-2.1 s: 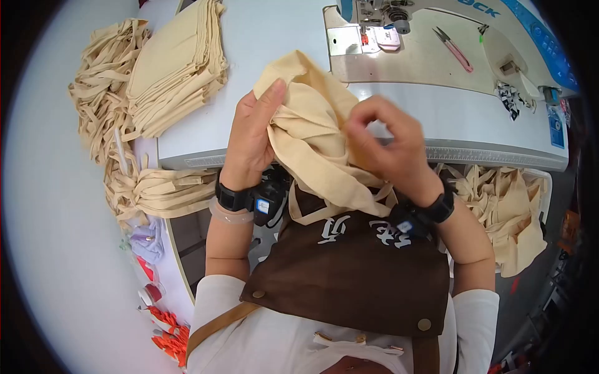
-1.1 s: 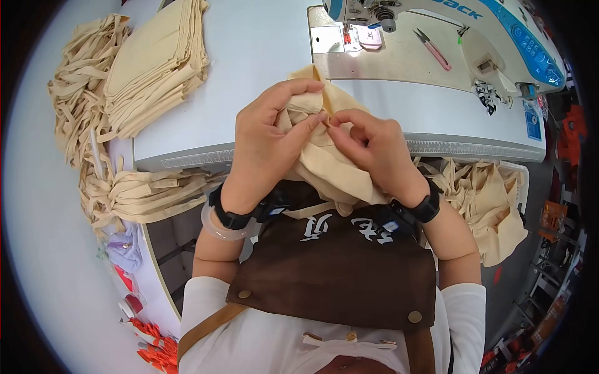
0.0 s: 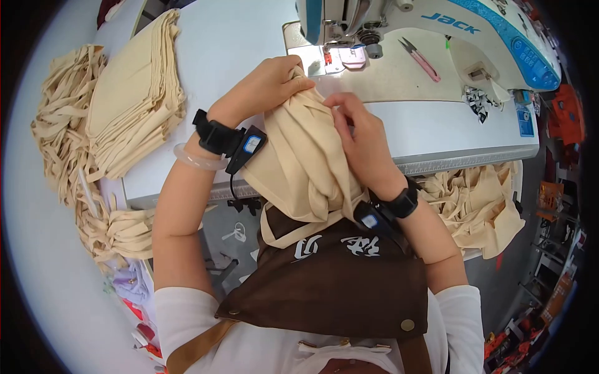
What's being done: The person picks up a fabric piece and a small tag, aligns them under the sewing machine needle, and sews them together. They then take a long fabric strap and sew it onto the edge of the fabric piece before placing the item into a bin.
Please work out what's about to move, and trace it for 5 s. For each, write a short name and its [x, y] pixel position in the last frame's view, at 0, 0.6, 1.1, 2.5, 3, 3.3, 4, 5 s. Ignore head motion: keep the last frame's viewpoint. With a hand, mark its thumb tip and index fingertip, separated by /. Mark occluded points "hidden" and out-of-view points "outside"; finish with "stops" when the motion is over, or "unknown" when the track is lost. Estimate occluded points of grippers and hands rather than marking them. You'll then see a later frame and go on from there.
small black and white tag: hidden hidden hidden hidden [482, 121] [448, 128] [330, 111] [329, 109]
left hand: [311, 83]/[296, 82] [327, 84]/[310, 76] [319, 93]/[314, 89] [307, 112]/[312, 109] [309, 111]/[317, 106] [317, 117]/[326, 108] [328, 120]/[319, 118] [323, 118]/[319, 117]
right hand: [333, 116]/[328, 104] [333, 139]/[320, 120] [332, 142]/[319, 121] [468, 136]/[470, 135] [480, 123]/[485, 128] [449, 133]/[451, 134] [337, 118]/[339, 118] [336, 121]/[334, 112]

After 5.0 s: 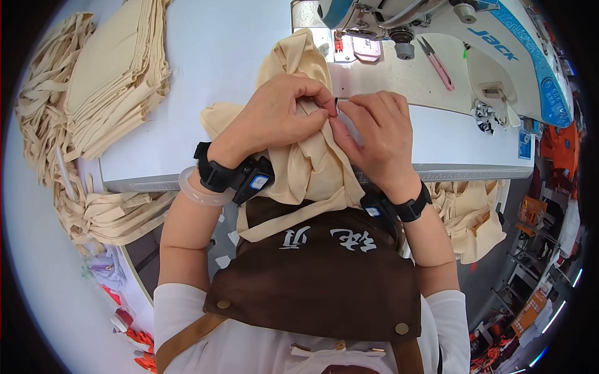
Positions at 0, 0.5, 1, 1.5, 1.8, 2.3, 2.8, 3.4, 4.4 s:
small black and white tag: [336, 104] [336, 103] [332, 97] [331, 94] [330, 92] [337, 70] [339, 59] hidden hidden
left hand: [328, 113]/[323, 111] [329, 109]/[330, 98] [328, 102]/[329, 92] [327, 97]/[322, 95] [328, 99]/[322, 97] [318, 98]/[315, 91] [319, 101]/[319, 96] [320, 104]/[327, 96] [322, 105]/[325, 83]
right hand: [342, 118]/[343, 109] [343, 108]/[342, 104] [338, 100]/[342, 96] [336, 100]/[342, 96] [332, 95]/[336, 93] [342, 72]/[345, 66] [346, 65]/[350, 59] [337, 72]/[342, 67] [349, 121]/[341, 96]

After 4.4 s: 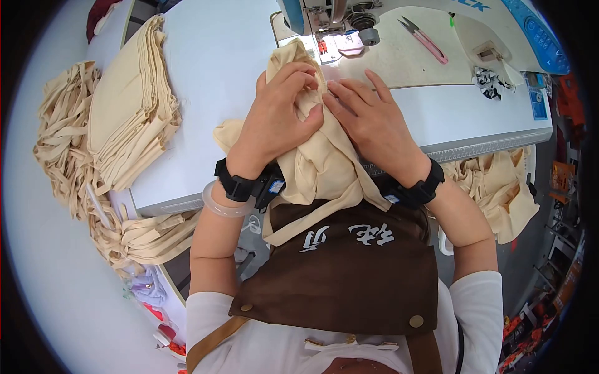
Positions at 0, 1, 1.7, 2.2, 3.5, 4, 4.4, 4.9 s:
cream tote bag with straps: [314, 154] [323, 150] [319, 128] [318, 118] stops
left hand: [315, 107]/[314, 86] [321, 115]/[324, 89] [312, 87]/[315, 64] [315, 74]/[313, 53] [313, 70]/[317, 53] [314, 69]/[316, 51] stops
right hand: [346, 117]/[333, 95] [354, 118]/[338, 92] [346, 94]/[330, 67] [344, 80]/[328, 57] [342, 87]/[331, 66] stops

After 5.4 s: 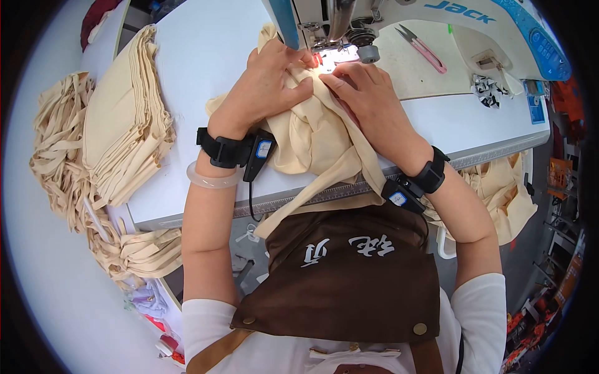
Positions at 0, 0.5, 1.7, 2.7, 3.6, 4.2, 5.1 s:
cream tote bag with straps: [309, 131] [298, 142] [388, 200] [504, 191] hidden hidden hidden
left hand: [309, 84]/[309, 65] [292, 103]/[284, 69] [402, 220]/[417, 227] [175, 181]/[171, 169] [136, 127]/[131, 130] [137, 116]/[130, 114] [122, 188]/[122, 186]
right hand: [337, 100]/[327, 79] [335, 138]/[322, 111] [448, 269]/[459, 263] [496, 187]/[493, 184] [336, 212]/[326, 204] [276, 207]/[266, 200] [174, 171]/[138, 161]

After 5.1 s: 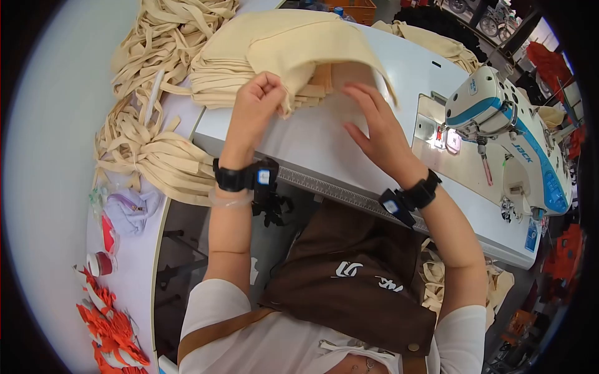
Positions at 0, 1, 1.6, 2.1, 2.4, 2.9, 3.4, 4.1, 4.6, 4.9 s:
cream fabric bag body without straps: [314, 45] [328, 88] [360, 104] [381, 118] [396, 136] [376, 125] [379, 135] [381, 130] [387, 135] [376, 134]
left hand: [283, 90]/[285, 88] [344, 131]/[342, 128] [340, 137]/[358, 131] [316, 121]/[314, 77] [321, 151]/[327, 141] [302, 120]/[301, 118] [311, 142]/[321, 132] [357, 184]/[368, 173] [365, 176]/[371, 158] [351, 176]/[352, 156]
right hand: [351, 122]/[349, 91] [349, 125]/[352, 110] [386, 132]/[389, 125] [423, 160]/[410, 126] [422, 174]/[418, 161] [427, 166]/[430, 167] [383, 177]/[377, 167] [403, 146]/[403, 143] [383, 177]/[380, 166] [386, 173]/[384, 157]

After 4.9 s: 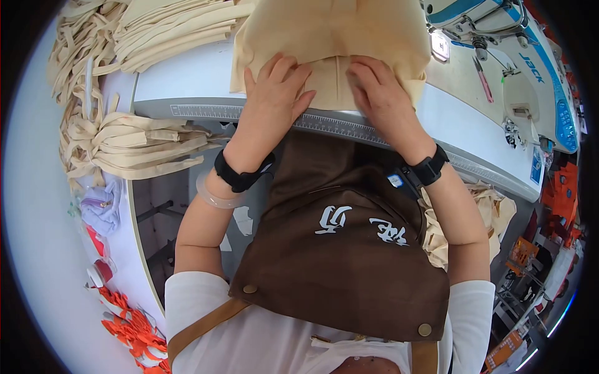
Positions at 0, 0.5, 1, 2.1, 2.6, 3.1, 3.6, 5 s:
cream fabric bag body without straps: [332, 37] [334, 41] [338, 43] [337, 45] [336, 47] [337, 44] [341, 42] [360, 50]
left hand: [311, 97]/[307, 72] [310, 106]/[321, 87] [305, 107]/[321, 94] [312, 78]/[307, 76] [316, 82]/[308, 82] [324, 97]/[344, 82] [323, 95]/[350, 85] [394, 110]/[404, 85]
right hand: [357, 87]/[351, 67] [367, 103]/[341, 86] [353, 119]/[343, 93] [353, 83]/[357, 81] [356, 85]/[358, 84] [357, 88]/[361, 84] [384, 79]/[385, 74] [420, 131]/[421, 117]

